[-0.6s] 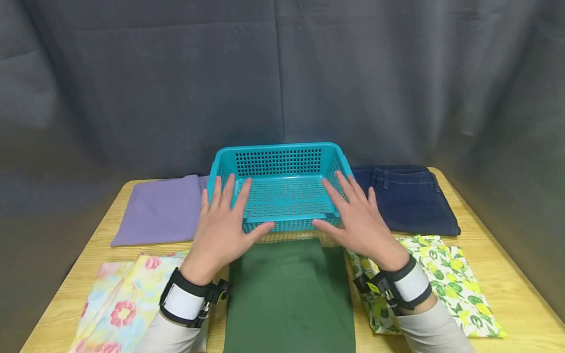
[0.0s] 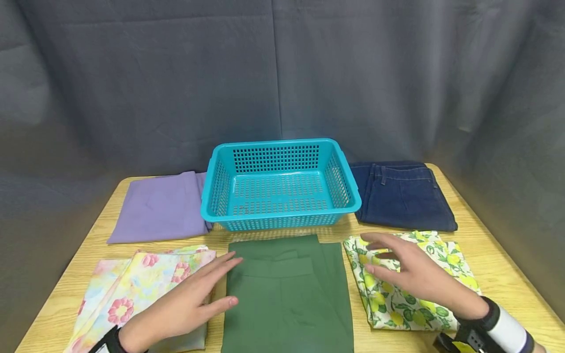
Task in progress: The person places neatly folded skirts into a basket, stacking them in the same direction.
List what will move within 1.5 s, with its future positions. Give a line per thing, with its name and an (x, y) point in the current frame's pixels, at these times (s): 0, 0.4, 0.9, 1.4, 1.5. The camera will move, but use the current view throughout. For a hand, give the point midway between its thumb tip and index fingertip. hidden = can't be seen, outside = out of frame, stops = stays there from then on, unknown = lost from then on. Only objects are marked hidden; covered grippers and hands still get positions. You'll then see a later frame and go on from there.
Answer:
left hand: (245, 270) (233, 271) (254, 276) (261, 272) unknown
right hand: (357, 246) (355, 268) (336, 270) (321, 269) unknown

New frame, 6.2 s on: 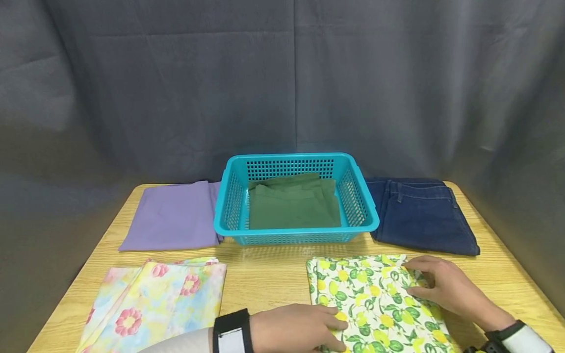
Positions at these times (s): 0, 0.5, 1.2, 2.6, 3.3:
folded lemon-print skirt: (375, 308) (318, 308) (317, 308) (318, 307) hidden
left hand: (337, 348) outside (251, 293) (286, 288) unknown
right hand: (397, 275) (348, 271) (382, 264) (348, 278) unknown

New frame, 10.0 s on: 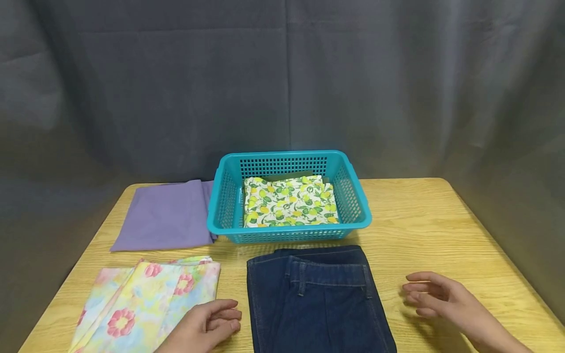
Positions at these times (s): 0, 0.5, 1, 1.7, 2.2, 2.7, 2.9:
folded dark denim skirt: (317, 303) (317, 303) (317, 304) (315, 302) (316, 307) (322, 296) (320, 280)
left hand: (243, 303) (245, 301) (278, 305) (288, 295) (285, 294) (283, 279) (282, 257)
right hand: (402, 281) (394, 291) (364, 288) (346, 283) (349, 289) (368, 270) (364, 248)

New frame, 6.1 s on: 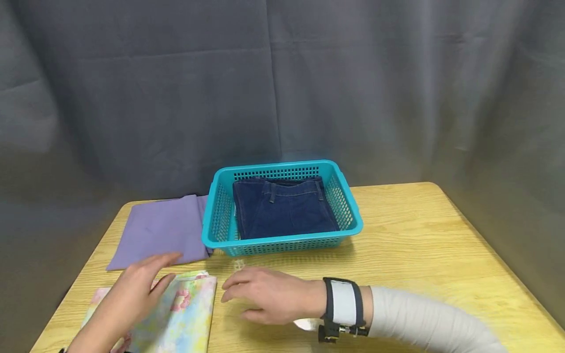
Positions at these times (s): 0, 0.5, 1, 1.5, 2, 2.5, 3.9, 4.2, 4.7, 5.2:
folded pastel floral skirt: (147, 322) (147, 322) (158, 323) (217, 321) (273, 319) (287, 319) (289, 318) (290, 316) (294, 316) (300, 316)

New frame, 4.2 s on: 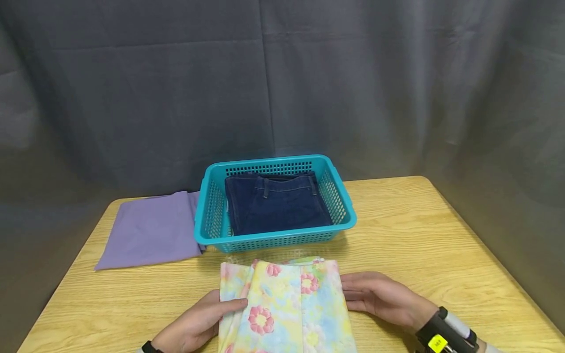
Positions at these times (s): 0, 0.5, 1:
right hand: (334, 276) (318, 280) (324, 279)

